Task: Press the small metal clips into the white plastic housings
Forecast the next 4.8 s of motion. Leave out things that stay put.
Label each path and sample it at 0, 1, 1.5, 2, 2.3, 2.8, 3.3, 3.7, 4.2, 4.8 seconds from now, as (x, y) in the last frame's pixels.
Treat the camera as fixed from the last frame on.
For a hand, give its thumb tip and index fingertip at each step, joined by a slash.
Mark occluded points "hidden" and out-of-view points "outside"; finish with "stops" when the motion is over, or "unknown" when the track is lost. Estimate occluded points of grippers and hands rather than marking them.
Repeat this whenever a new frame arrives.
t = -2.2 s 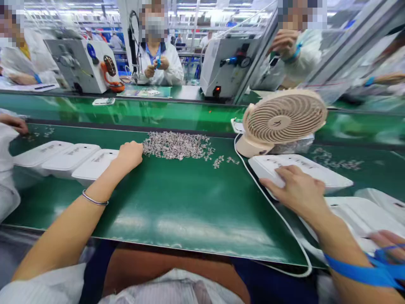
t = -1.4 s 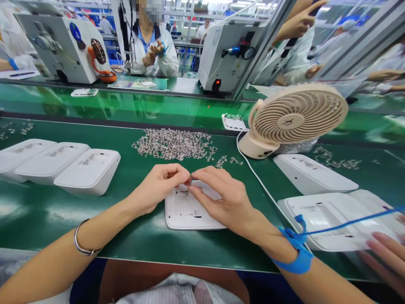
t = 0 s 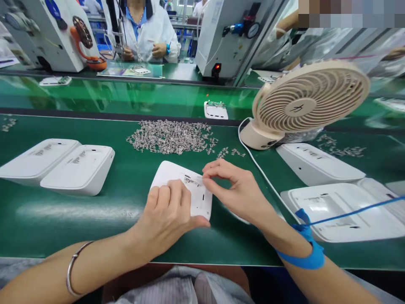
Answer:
white plastic housing: (182, 193) (174, 191) (174, 191) (173, 191) (172, 192) stops
small metal clip: (203, 177) (188, 178) (189, 179) (187, 178) (186, 179) (185, 180) (182, 180) (179, 178) hidden hidden
left hand: (210, 224)/(185, 185) (200, 213)/(189, 183) (200, 212)/(185, 180) (199, 208)/(186, 178) (197, 209)/(185, 183) (196, 210)/(184, 183) (195, 210)/(183, 184) (194, 209)/(182, 189) (187, 207)/(183, 190) (184, 198)/(183, 195)
right hand: (207, 177)/(204, 184) (194, 176)/(189, 182) (198, 182)/(189, 181) (194, 182)/(187, 182) (194, 184)/(187, 183) (193, 182)/(186, 185) (188, 181)/(185, 184) (190, 177)/(185, 182) (193, 180)/(187, 182) (186, 186)/(188, 199)

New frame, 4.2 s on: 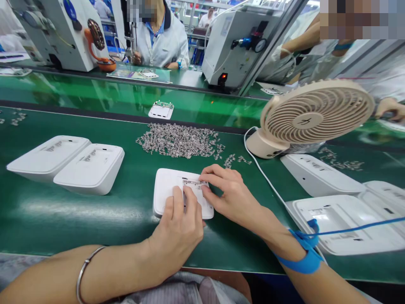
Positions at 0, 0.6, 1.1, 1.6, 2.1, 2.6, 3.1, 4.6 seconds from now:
left hand: (199, 210)/(195, 194) (198, 201)/(197, 198) (198, 201)/(200, 198) (209, 208)/(193, 189) (211, 217)/(195, 185) (211, 214)/(196, 185) (210, 214)/(195, 184) (207, 211)/(196, 187)
right hand: (204, 184)/(198, 185) (201, 189)/(202, 202) (209, 195)/(206, 203) (205, 182)/(199, 185) (203, 181)/(197, 188) (202, 183)/(198, 189) (203, 181)/(197, 186) (202, 182)/(197, 177)

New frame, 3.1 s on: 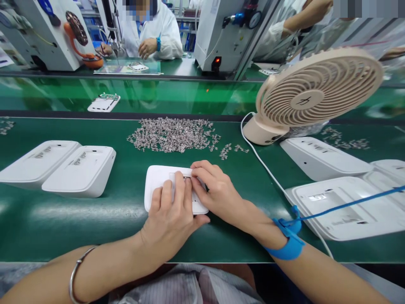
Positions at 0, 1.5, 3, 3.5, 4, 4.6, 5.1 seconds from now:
white plastic housing: (177, 190) (177, 190) (84, 165) stops
white plastic housing: (343, 208) (343, 208) (329, 206) (226, 209) (204, 209) (208, 208) (210, 209)
left hand: (204, 209)/(188, 179) (200, 206)/(188, 182) (155, 171)/(148, 150) (197, 196)/(186, 153) (212, 249)/(202, 182) (221, 248)/(194, 188) (224, 248)/(195, 193)
right hand: (195, 176)/(190, 181) (195, 177)/(190, 172) (334, 195)/(359, 192) (228, 194)/(229, 179) (186, 149)/(180, 142) (210, 130)/(211, 135) (201, 132)/(198, 133)

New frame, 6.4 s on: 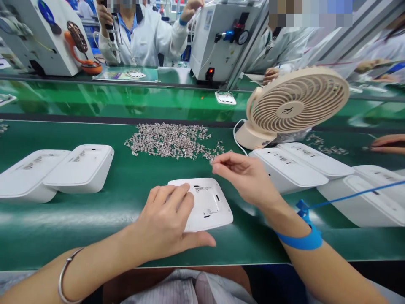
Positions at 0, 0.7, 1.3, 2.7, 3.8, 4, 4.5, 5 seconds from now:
white plastic housing: (200, 204) (194, 205) (200, 206) (197, 205) (200, 206) (200, 206) (170, 188) (99, 160)
small metal clip: (211, 162) (193, 195) (208, 184) (209, 186) (213, 189) (211, 190) hidden hidden
left hand: (218, 244)/(192, 197) (187, 197)/(192, 201) (214, 236)/(197, 195) (208, 225)/(197, 196) (211, 232)/(200, 196) (210, 231)/(200, 196) (183, 221)/(162, 185) (117, 164)/(100, 173)
right hand: (212, 165)/(213, 166) (199, 200)/(194, 210) (216, 183)/(208, 189) (218, 190)/(209, 189) (221, 189)/(216, 179) (217, 188)/(211, 183) (264, 168)/(288, 153) (282, 172)/(296, 163)

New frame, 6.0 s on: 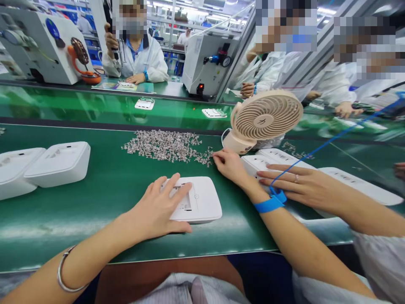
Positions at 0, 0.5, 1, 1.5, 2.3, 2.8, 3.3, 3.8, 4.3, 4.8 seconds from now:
white plastic housing: (193, 199) (207, 195) (208, 192) (231, 199) (190, 182) (188, 183) (187, 182) (186, 182) (186, 182) (168, 180)
small metal clip: hidden (210, 146) (215, 141) (203, 157) (195, 177) (194, 178) (194, 178) (195, 179) (195, 179) hidden
left hand: (187, 228)/(189, 185) (204, 225)/(201, 183) (203, 220)/(186, 174) (201, 223)/(214, 203) (191, 208)/(192, 196) (200, 213)/(192, 196) (201, 211)/(196, 190) (201, 210)/(197, 190) (201, 210)/(197, 190) (177, 198)/(182, 178)
right hand: (214, 157)/(213, 161) (210, 147)/(208, 149) (217, 142)/(215, 144) (205, 157)/(204, 159) (199, 176)/(195, 180) (199, 176)/(195, 182) (199, 177)/(194, 182) (206, 184)/(195, 181) (202, 183)/(196, 178) (214, 164)/(219, 151)

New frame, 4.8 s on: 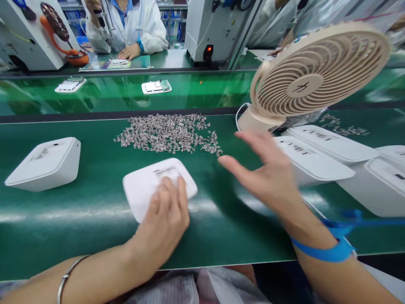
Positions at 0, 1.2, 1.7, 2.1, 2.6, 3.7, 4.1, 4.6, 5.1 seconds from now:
white plastic housing: (158, 188) (58, 168) stops
white plastic housing: (309, 160) (217, 194) (207, 205) (234, 221) (185, 189) stops
small metal clip: hidden hidden hidden (221, 151) (218, 153) (195, 175) stops
left hand: (177, 200)/(181, 176) (190, 226)/(194, 181) (202, 255)/(179, 205) (203, 234)/(212, 210) (199, 218)/(179, 195) (206, 217)/(192, 191) (210, 214)/(203, 189) stops
right hand: (222, 158)/(230, 139) (237, 160)/(230, 160) (228, 152)/(226, 154) (227, 153)/(219, 148) (223, 159)/(219, 162) (203, 174)/(197, 179) (206, 176)/(198, 178) (211, 182)/(197, 181) (210, 188)/(195, 184)

